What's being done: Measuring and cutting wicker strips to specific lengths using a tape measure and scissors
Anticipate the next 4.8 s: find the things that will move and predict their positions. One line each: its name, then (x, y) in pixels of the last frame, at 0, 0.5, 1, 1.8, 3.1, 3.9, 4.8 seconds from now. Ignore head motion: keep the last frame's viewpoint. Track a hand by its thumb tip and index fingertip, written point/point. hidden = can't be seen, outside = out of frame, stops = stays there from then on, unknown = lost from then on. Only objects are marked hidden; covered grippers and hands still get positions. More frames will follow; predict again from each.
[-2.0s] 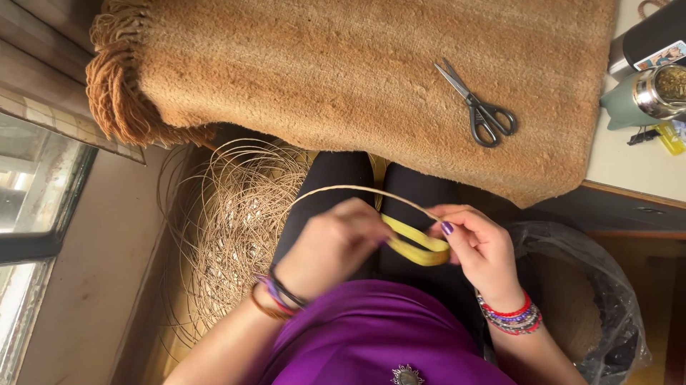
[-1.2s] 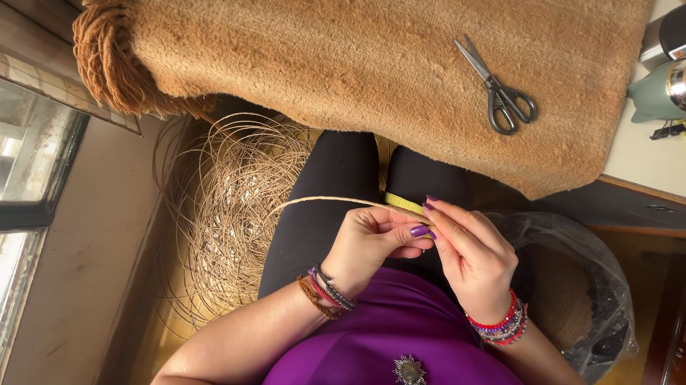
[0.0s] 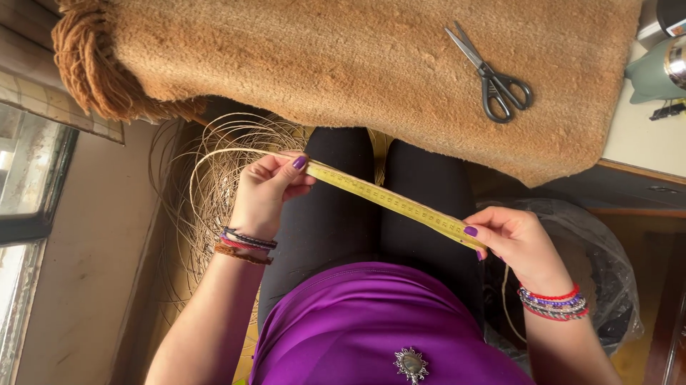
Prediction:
yellow tape measure: (390, 201) (419, 228) (414, 212) (407, 212) (404, 209) (407, 199) (401, 222)
long wicker strips: (354, 179) (319, 211) (372, 198) (396, 204) (397, 200) (337, 187) (409, 153)
left hand: (305, 159)/(305, 162) (418, 220)/(414, 211) (374, 197)/(369, 196) (346, 191)/(339, 192) (341, 187)/(334, 189) (408, 202)/(397, 206) (394, 157)/(397, 157)
right hand: (467, 230)/(460, 225) (428, 228)/(422, 224) (456, 220)/(448, 217) (473, 226)/(467, 225) (466, 220)/(458, 216) (415, 206)/(415, 205) (503, 113)/(509, 85)

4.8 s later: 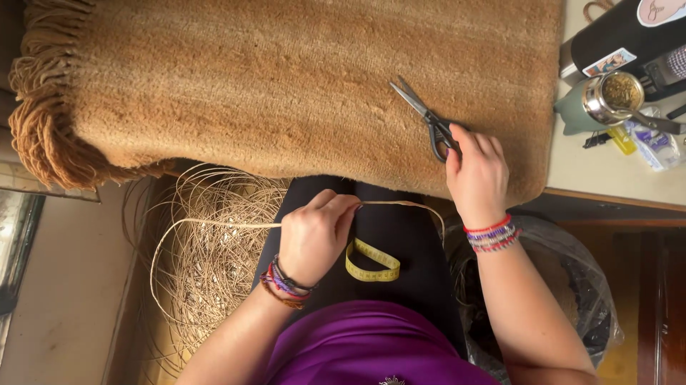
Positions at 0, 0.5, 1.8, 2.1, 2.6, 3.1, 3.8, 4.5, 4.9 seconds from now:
black-handled scissors: (432, 119) (426, 229) (375, 276) (402, 190) (399, 144) stops
long wicker strips: (367, 202) (347, 197) (360, 262) (350, 230) (358, 222) (373, 225) (373, 226) (352, 220) (322, 269)
left hand: (353, 207)/(355, 206) (337, 205)/(340, 205) (355, 272)/(350, 291) (351, 243)/(350, 259) (356, 239)/(359, 246) (383, 237)/(381, 226) (380, 236)/(383, 227) (253, 185)/(255, 185) (407, 275)/(405, 277)
right hand: (452, 153)/(453, 128) (416, 254)/(411, 230) (375, 305)/(382, 301) (405, 227)/(414, 186) (392, 228)/(384, 241) (383, 245)/(372, 236) (379, 247)/(367, 260) (464, 258)/(453, 265) (428, 267)/(424, 271)

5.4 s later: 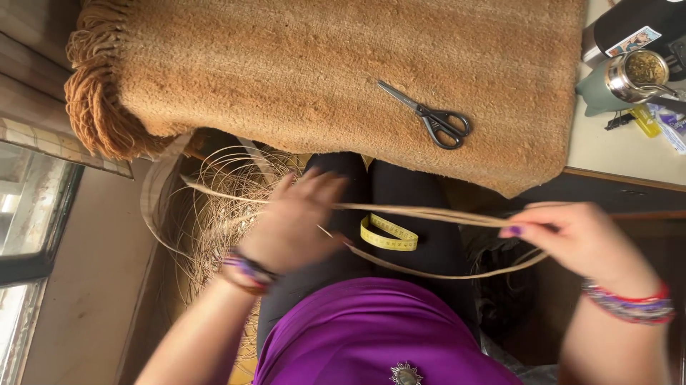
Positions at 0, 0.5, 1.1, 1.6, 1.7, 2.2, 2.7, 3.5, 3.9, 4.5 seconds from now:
long wicker strips: (402, 210) (430, 192) (432, 208) (436, 223) (437, 210) (434, 225) (318, 241) (418, 213) (415, 227) (389, 211)
left hand: (345, 243)/(344, 178) (327, 198)/(331, 194) (337, 223)/(352, 215) (397, 232)/(409, 227) (342, 215)/(347, 215) (404, 235)/(410, 231) (439, 259)/(435, 196) (360, 219)/(371, 214) (420, 258)/(419, 192) (327, 209)/(330, 201)
right hand: (516, 230)/(503, 233) (568, 215)/(551, 221) (534, 225)/(519, 228) (480, 229)/(469, 231) (519, 225)/(506, 227) (462, 229)/(458, 231) (439, 235)/(444, 241) (465, 223)/(454, 223) (428, 230)/(425, 233) (458, 224)/(452, 227)

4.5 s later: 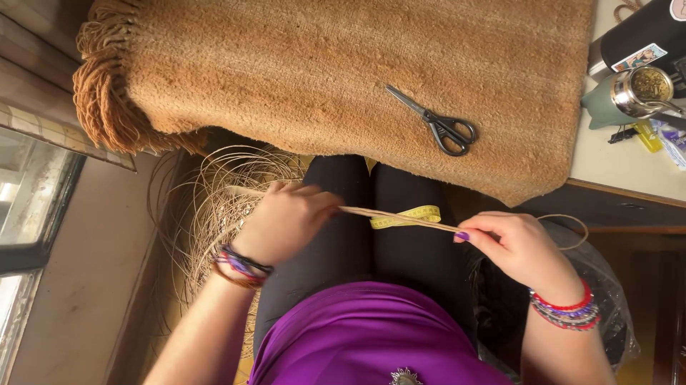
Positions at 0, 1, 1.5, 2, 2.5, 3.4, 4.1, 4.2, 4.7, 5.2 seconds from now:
black-handled scissors: (431, 118) (431, 118) (431, 116) (472, 215) (418, 230) (434, 125) stops
long wicker strips: (397, 217) (415, 233) (399, 206) (375, 197) (396, 220) (393, 210) (392, 158) (393, 159) (378, 178) (344, 202)
left hand: (334, 212)/(337, 204) (405, 244)/(408, 224) (386, 211)/(386, 230) (361, 209)/(365, 231) (386, 229)/(387, 246) (387, 222)/(392, 237) (392, 168)/(408, 161) (394, 169)/(411, 166) (320, 137)/(337, 122) (433, 247)/(437, 189)
right hand: (465, 234)/(458, 236) (428, 233)/(426, 240) (451, 148)/(452, 115) (474, 228)/(466, 202) (413, 273)/(411, 247) (459, 143)/(450, 128) (393, 190)/(380, 192) (396, 192)/(384, 197) (430, 210)/(426, 230) (434, 229)/(435, 238)

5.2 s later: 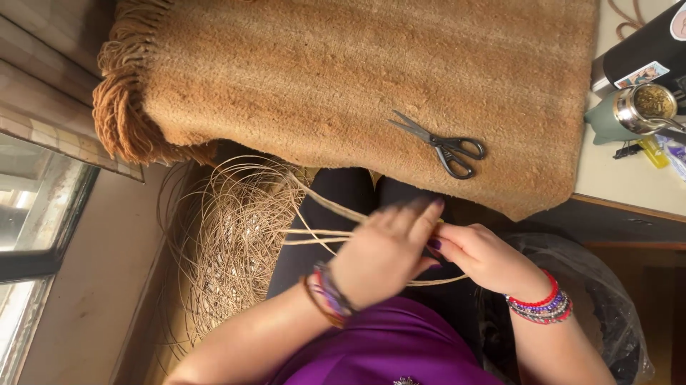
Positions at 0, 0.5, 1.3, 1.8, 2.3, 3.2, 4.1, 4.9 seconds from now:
long wicker strips: (348, 215) (414, 210) (422, 217) (427, 209) (438, 228) (417, 222) (434, 228) (414, 211)
left hand: (436, 260)/(439, 203) (320, 206)/(310, 198) (344, 223)/(350, 192) (319, 200)/(322, 196) (376, 233)/(386, 224) (362, 231)/(366, 187) (416, 236)/(420, 226) (334, 210)/(342, 199)
right hand: (437, 243)/(438, 252) (528, 242)/(547, 262) (520, 245)/(514, 246) (549, 241)/(548, 253) (504, 244)/(498, 249) (495, 242)/(493, 247) (458, 233)/(441, 223) (491, 230)/(482, 224)

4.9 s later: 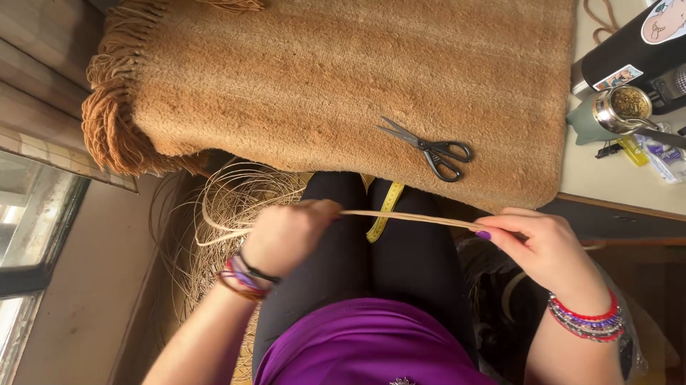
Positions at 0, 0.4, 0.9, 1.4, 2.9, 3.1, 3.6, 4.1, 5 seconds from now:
black-handled scissors: (426, 145) (426, 145) (426, 145) (426, 145) (410, 226) (413, 226) (440, 158) (440, 145) (440, 145)
long wicker strips: (407, 217) (412, 240) (388, 228) (317, 264) (383, 213) (392, 222) (387, 214) (372, 186) (377, 183)
left hand: (327, 218)/(335, 207) (408, 249)/(410, 232) (299, 222)/(321, 214) (411, 242)/(413, 225) (374, 219)/(373, 239) (388, 229)/(382, 250) (383, 224)/(383, 246) (370, 193)/(383, 208) (370, 174)/(386, 184)
right hand: (484, 233)/(475, 228) (423, 241)/(414, 240) (472, 240)/(460, 244) (423, 230)/(415, 227) (405, 254)/(398, 243) (413, 253)/(406, 255) (450, 187)/(455, 158) (401, 222)/(396, 223) (396, 223)/(377, 214)

